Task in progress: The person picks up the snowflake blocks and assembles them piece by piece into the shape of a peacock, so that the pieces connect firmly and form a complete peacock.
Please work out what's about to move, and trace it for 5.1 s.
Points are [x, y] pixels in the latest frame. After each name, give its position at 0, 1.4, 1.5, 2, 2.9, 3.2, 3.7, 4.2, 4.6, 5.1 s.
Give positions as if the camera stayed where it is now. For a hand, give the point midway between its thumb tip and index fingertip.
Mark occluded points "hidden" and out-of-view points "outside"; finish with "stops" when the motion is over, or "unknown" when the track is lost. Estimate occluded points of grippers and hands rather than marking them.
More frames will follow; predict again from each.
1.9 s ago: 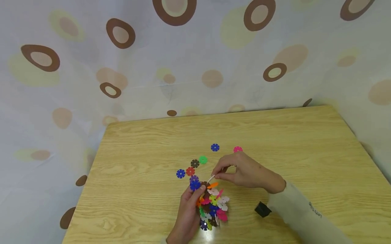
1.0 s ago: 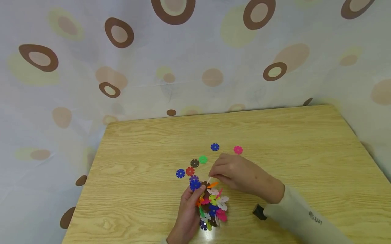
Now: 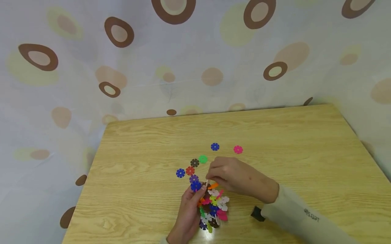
multicolored snowflake block peacock assembly: [211, 203] [211, 198] [211, 198] [211, 193] [209, 191] stops
small brown, orange, white and yellow snowflake cluster: [210, 188] [210, 169] [210, 159] [211, 159] [210, 163] [212, 162] [209, 167] [208, 170] stops
white snowflake block: [207, 182] [205, 167] [203, 158] [208, 151] [206, 162] hidden hidden hidden hidden hidden
left hand: [212, 182] [207, 187] [208, 188] [209, 183] [203, 181] [203, 181] [203, 183] [202, 185] stops
right hand: [214, 176] [214, 166] [213, 161] [217, 160] [216, 163] [211, 164] [211, 172] [209, 174] stops

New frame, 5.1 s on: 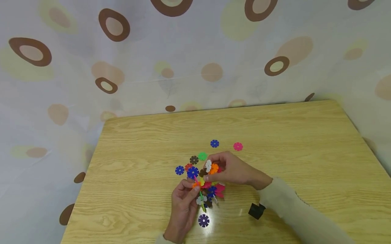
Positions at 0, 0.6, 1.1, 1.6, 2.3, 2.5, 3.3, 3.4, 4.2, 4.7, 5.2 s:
small brown, orange, white and yellow snowflake cluster: [208, 171] [209, 172] [211, 174] [211, 169] [206, 166] [201, 164] [209, 175] [208, 176] [205, 175] [204, 176] [207, 179]
pink snowflake block: [238, 146] [238, 146] [238, 146] [238, 146] [238, 146] [238, 146] [238, 146] [238, 146] [237, 146] [238, 149] [238, 154]
left hand: [201, 185] [202, 187] [204, 189] [206, 182] [202, 180] [198, 179] [205, 175] [204, 175] [204, 173] [199, 174] [195, 176]
right hand: [208, 175] [210, 176] [212, 178] [206, 163] [200, 162] [208, 153] [218, 187] [217, 186] [235, 144] [239, 148] [242, 152]

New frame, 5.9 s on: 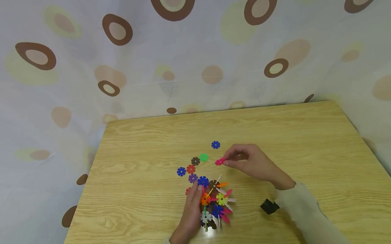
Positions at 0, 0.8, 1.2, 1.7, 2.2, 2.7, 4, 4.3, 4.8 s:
pink snowflake block: [220, 161] [211, 175] [211, 176] [211, 173] [211, 176] stops
right hand: [228, 161] [218, 171] [219, 173] [218, 170] [218, 172] stops

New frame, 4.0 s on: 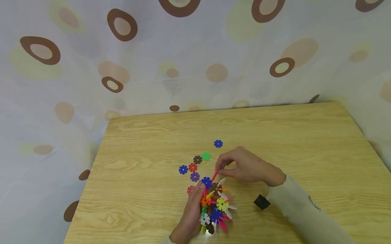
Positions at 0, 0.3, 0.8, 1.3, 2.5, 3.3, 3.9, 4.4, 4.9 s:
small brown, orange, white and yellow snowflake cluster: [218, 188] [218, 188] [219, 189] [220, 190] [217, 188] [222, 192] [223, 195] stops
white snowflake block: [222, 182] [222, 182] [224, 182] [223, 184] [222, 182] [227, 186] [227, 190] stops
pink snowflake block: [214, 176] [214, 175] [214, 177] [214, 177] [212, 177] [218, 180] stops
green snowflake block: [206, 157] [206, 157] [206, 157] [206, 157] [206, 157] [208, 162] [212, 176] stops
left hand: [206, 179] [206, 179] [209, 179] [212, 179] [206, 178] [210, 181] [213, 180] stops
right hand: [222, 172] [222, 171] [221, 173] [221, 175] [216, 164] [211, 161] [218, 171] stops

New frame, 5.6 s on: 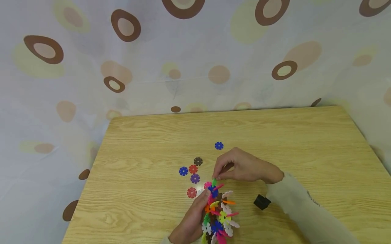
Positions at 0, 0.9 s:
multicolored snowflake block peacock assembly: [218, 213] [212, 200]
small brown, orange, white and yellow snowflake cluster: [224, 200] [211, 183]
white snowflake block: [228, 195] [215, 176]
pink snowflake block: [219, 186] [205, 174]
green snowflake block: [214, 182] [199, 171]
left hand: [216, 183] [203, 177]
right hand: [219, 178] [220, 160]

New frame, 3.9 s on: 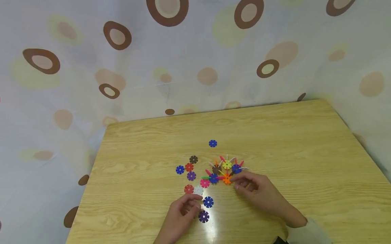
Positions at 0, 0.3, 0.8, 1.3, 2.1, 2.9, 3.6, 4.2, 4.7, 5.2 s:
dark purple snowflake block: [203, 216] [204, 216] [203, 216] [201, 195] [200, 190] [203, 193] [196, 188] [193, 186] [197, 187] [197, 187]
blue snowflake block: [208, 202] [208, 202] [207, 202] [211, 201] [207, 183] [209, 187] [194, 180] [191, 180] [195, 180] [195, 181]
pink snowflake block: [205, 183] [205, 183] [205, 183] [205, 183] [205, 183] [205, 183] [205, 182] [210, 192] [212, 197] [208, 186]
left hand: [206, 199] [210, 210] [209, 212] [206, 193] [204, 187] [207, 190] [200, 187] stops
right hand: [235, 182] [220, 197] [212, 200] [215, 197] [216, 180] [216, 184] [212, 184] [213, 192] [214, 196] [213, 186]

